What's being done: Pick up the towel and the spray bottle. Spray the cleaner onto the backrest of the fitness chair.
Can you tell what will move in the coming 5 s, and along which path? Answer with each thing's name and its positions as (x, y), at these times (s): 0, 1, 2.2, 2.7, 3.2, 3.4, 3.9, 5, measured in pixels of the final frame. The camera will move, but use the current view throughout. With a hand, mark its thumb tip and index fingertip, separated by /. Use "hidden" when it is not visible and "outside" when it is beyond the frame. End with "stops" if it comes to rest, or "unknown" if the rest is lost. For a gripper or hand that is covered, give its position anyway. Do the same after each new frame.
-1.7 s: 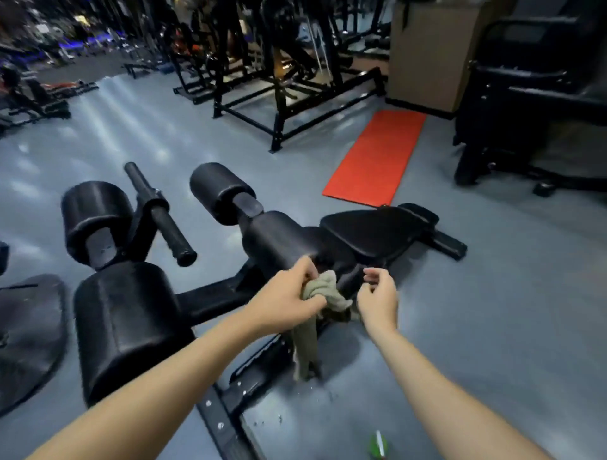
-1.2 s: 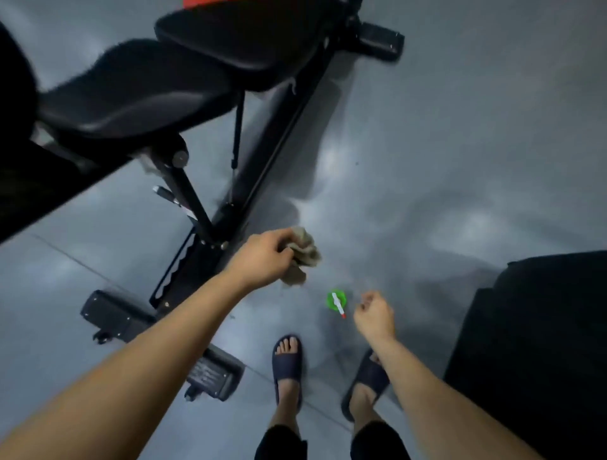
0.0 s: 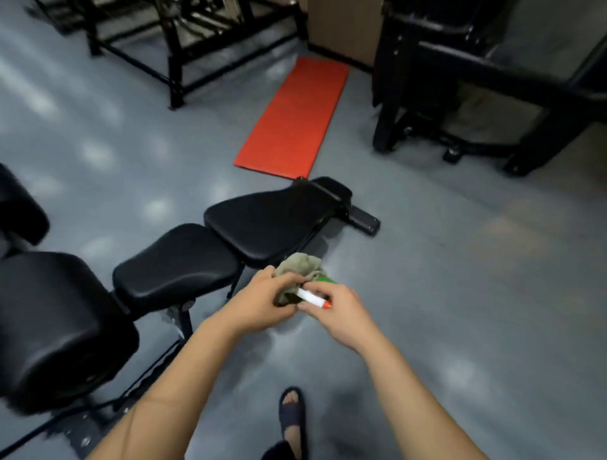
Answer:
pale green towel: (297, 270) (276, 138) (219, 225) (231, 271) (238, 271) (235, 274) (237, 266) (241, 257)
green spray bottle: (321, 288) (287, 121) (235, 145) (213, 192) (227, 200) (226, 201) (228, 199) (236, 175)
left hand: (299, 306)/(306, 282) (283, 98)/(270, 107) (198, 221)/(210, 220) (228, 266)/(232, 272) (244, 260)/(249, 264) (243, 261)/(249, 269) (246, 256)/(251, 261) (249, 247)/(251, 252)
right hand: (301, 305)/(301, 291) (273, 118)/(272, 97) (209, 160)/(213, 167) (196, 209)/(200, 212) (212, 214)/(208, 229) (210, 219)/(212, 224) (212, 211)/(195, 224) (214, 185)/(203, 194)

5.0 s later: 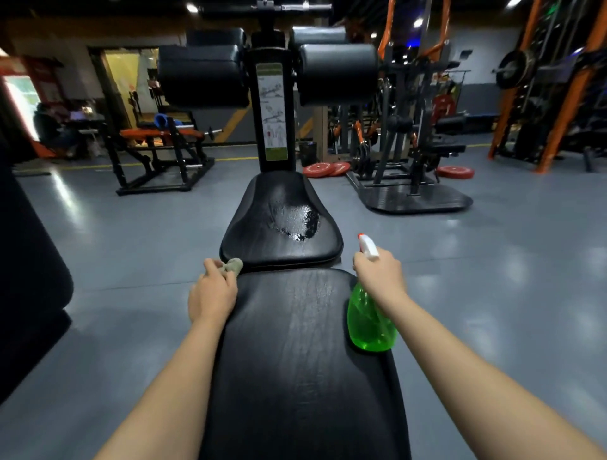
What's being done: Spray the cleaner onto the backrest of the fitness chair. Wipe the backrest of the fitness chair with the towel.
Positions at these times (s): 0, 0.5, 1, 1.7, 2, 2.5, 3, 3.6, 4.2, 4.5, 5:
pale green towel: (231, 267) (216, 250) (333, 281) (339, 279) (339, 280) (339, 281) (326, 297) (315, 222) (308, 215) (305, 224) (309, 223)
green spray bottle: (371, 305) (385, 305) (416, 317) (412, 412) (403, 429) (400, 438) hidden hidden hidden hidden hidden
left hand: (225, 271)/(217, 269) (213, 256)/(206, 249) (374, 286)/(371, 268) (377, 296)/(375, 274) (377, 297)/(374, 277) (377, 299)/(372, 278) (342, 266)/(338, 254) (245, 193)/(246, 192) (243, 202)/(237, 200) (251, 208)/(237, 211) (249, 204)/(238, 212)
right hand: (360, 259)/(354, 247) (369, 256)/(369, 256) (412, 265)/(417, 280) (399, 391)/(410, 396) (396, 411)/(400, 411) (381, 347)/(376, 343) (323, 304)/(341, 260) (312, 225)/(324, 226) (310, 196)/(314, 175) (313, 204)/(308, 197) (314, 195)/(313, 194)

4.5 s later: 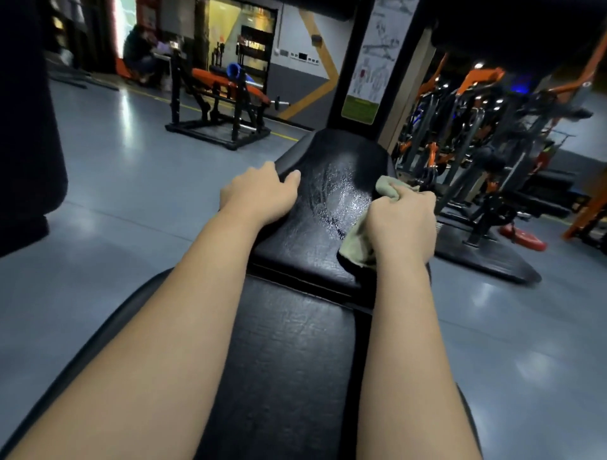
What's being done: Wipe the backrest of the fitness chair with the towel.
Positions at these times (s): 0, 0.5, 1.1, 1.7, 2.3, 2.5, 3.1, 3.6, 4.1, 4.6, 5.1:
pale green towel: (370, 230) (377, 231) (371, 266) (359, 262) (382, 259) (338, 251) (347, 258) (384, 231) (392, 251) (388, 236) (387, 245)
right hand: (400, 202)/(392, 189) (407, 187)/(402, 186) (410, 193)/(402, 212) (389, 208)/(405, 206) (425, 219)/(409, 214) (385, 195)/(367, 194) (381, 212)/(403, 218) (377, 234)/(401, 207) (392, 273)/(410, 261) (365, 222)/(409, 208) (365, 246)/(373, 241)

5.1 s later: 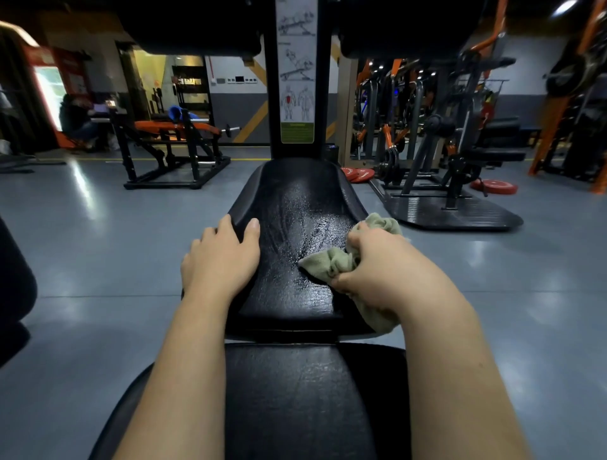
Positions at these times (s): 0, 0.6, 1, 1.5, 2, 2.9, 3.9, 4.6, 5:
pale green towel: (356, 266) (359, 257) (358, 249) (354, 284) (358, 264) (322, 170) (394, 266) (368, 275) (350, 246)
right hand: (336, 273)/(342, 266) (339, 265)/(352, 242) (344, 239)/(353, 221) (335, 289)/(339, 243) (346, 261)/(347, 253) (325, 159)/(326, 159) (374, 256)/(353, 258) (346, 271)/(312, 221) (332, 239)/(338, 194)

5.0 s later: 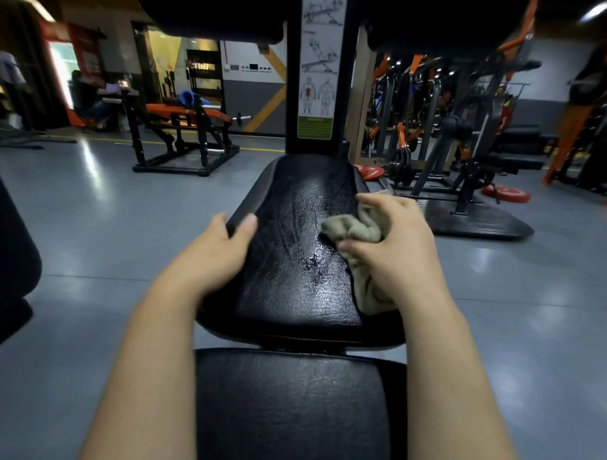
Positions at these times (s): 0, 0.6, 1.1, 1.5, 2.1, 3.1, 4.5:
pale green towel: (365, 254) (339, 326) (275, 331) (376, 276) (298, 322) (374, 275) (379, 268)
left hand: (254, 211)/(231, 206) (230, 219)/(220, 239) (233, 222)/(209, 234) (232, 225)/(210, 231) (232, 224)/(213, 233) (229, 224)/(229, 244) (226, 226)/(222, 246)
right hand: (346, 246)/(355, 198) (296, 316)/(293, 294) (255, 275)/(273, 270) (352, 279)/(370, 245) (269, 307)/(266, 283) (365, 237)/(373, 229) (371, 227)/(383, 234)

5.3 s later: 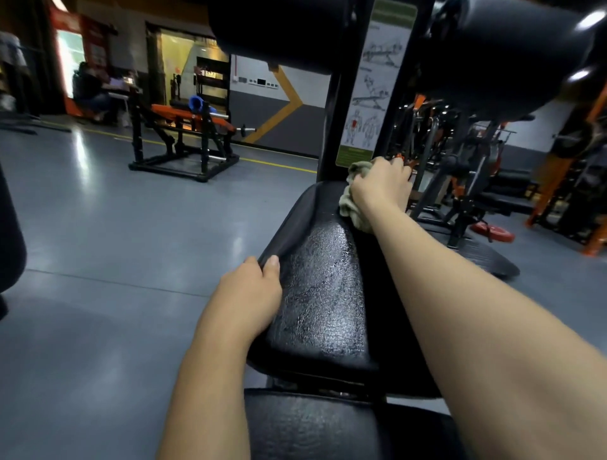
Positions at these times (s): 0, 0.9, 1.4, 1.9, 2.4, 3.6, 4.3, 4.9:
pale green towel: (355, 197) (365, 318) (357, 282) (356, 199) (402, 250) (373, 220) (419, 313) (495, 375)
right hand: (364, 173)/(374, 168) (365, 295)/(372, 263) (356, 242)/(361, 238) (362, 174)/(368, 172) (413, 219)/(418, 231) (389, 185)/(395, 193) (428, 262)/(434, 278) (482, 294)/(490, 323)

